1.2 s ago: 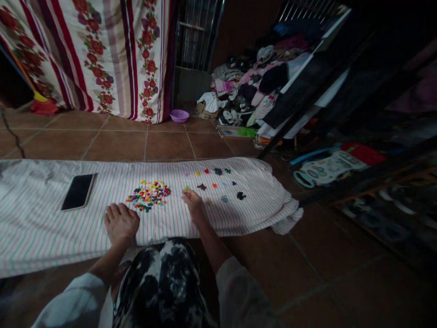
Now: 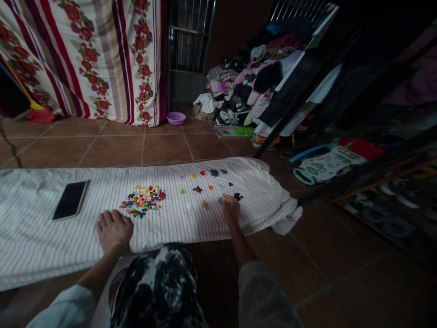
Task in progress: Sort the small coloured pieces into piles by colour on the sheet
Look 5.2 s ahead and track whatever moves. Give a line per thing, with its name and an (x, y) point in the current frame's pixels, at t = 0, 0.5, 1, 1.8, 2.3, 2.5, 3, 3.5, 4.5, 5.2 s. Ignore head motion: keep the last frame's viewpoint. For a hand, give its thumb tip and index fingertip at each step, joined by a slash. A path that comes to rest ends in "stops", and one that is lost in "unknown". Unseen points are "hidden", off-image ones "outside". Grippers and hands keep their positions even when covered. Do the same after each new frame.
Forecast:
small dark grey piece: hidden hidden hidden hidden hidden hidden (161, 192) (164, 191) (218, 172) hidden
right hand: (224, 199)/(221, 197) (217, 202)/(216, 199) (167, 212)/(162, 206) (164, 201)/(156, 195) (166, 195)/(160, 193) (166, 194)/(161, 191) (164, 193)/(161, 191) (166, 192)/(164, 190) (220, 172)/(218, 172) (191, 179)/(187, 176)

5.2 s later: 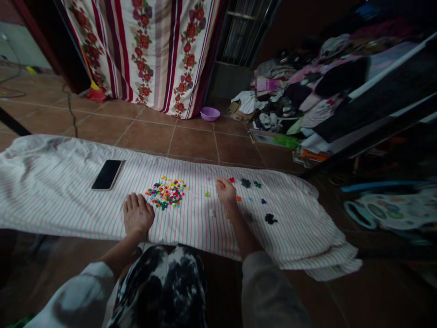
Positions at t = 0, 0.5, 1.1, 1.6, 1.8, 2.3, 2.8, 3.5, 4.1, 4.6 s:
right hand: (220, 184)/(216, 180) (189, 193)/(184, 185) (188, 190)/(185, 181) (188, 186)/(184, 176) (183, 185)/(178, 175) (170, 183)/(163, 181) (165, 184)/(160, 184) (160, 185)/(157, 186) (171, 183)/(168, 180) (179, 184)/(177, 183)

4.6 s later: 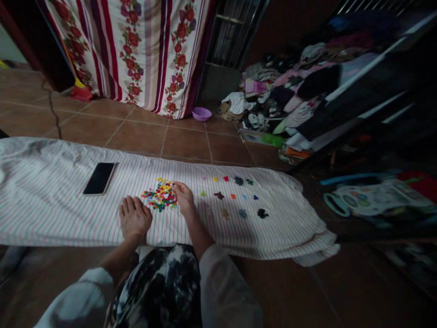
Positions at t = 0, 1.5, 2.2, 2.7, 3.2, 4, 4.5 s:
small brown piece: (173, 185) (222, 199) hidden hidden hidden hidden hidden
right hand: (176, 185)/(174, 184) (224, 202)/(221, 200) (208, 195)/(203, 193) (160, 190)/(157, 191) (159, 189)/(156, 191) (165, 190)/(163, 188) (170, 192)/(170, 190)

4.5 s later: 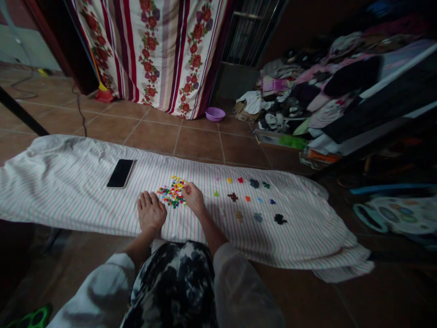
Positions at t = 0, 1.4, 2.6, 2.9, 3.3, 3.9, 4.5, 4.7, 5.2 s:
small brown piece: (183, 187) (235, 192) (233, 192) (231, 192) (232, 193) hidden hidden hidden hidden
right hand: (183, 190)/(183, 188) (238, 194)/(233, 191) (239, 196)/(230, 192) (236, 197)/(228, 192) (237, 199)/(229, 193) (233, 199)/(228, 196) (246, 200)/(241, 194) (236, 198)/(231, 192) (189, 209)/(183, 202)

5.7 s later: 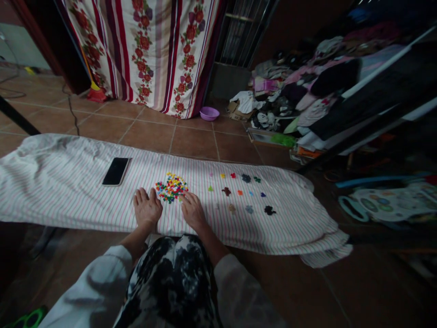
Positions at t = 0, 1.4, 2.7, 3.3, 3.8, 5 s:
right hand: (183, 204)/(178, 196) (190, 202)/(182, 195) (171, 210)/(168, 200) (183, 195)/(181, 187) (181, 204)/(179, 196) (188, 183)/(185, 183)

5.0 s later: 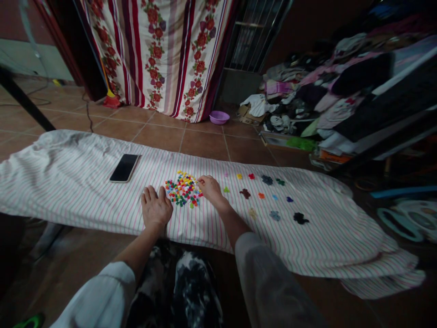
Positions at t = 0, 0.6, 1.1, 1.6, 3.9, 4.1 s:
small dark green piece: hidden (200, 179) (204, 182) (220, 181) (287, 178) (288, 180)
right hand: (200, 183)/(197, 183) (199, 184)/(198, 182) (202, 183)/(201, 181) (212, 179)/(212, 180) (281, 182)/(277, 179) unknown

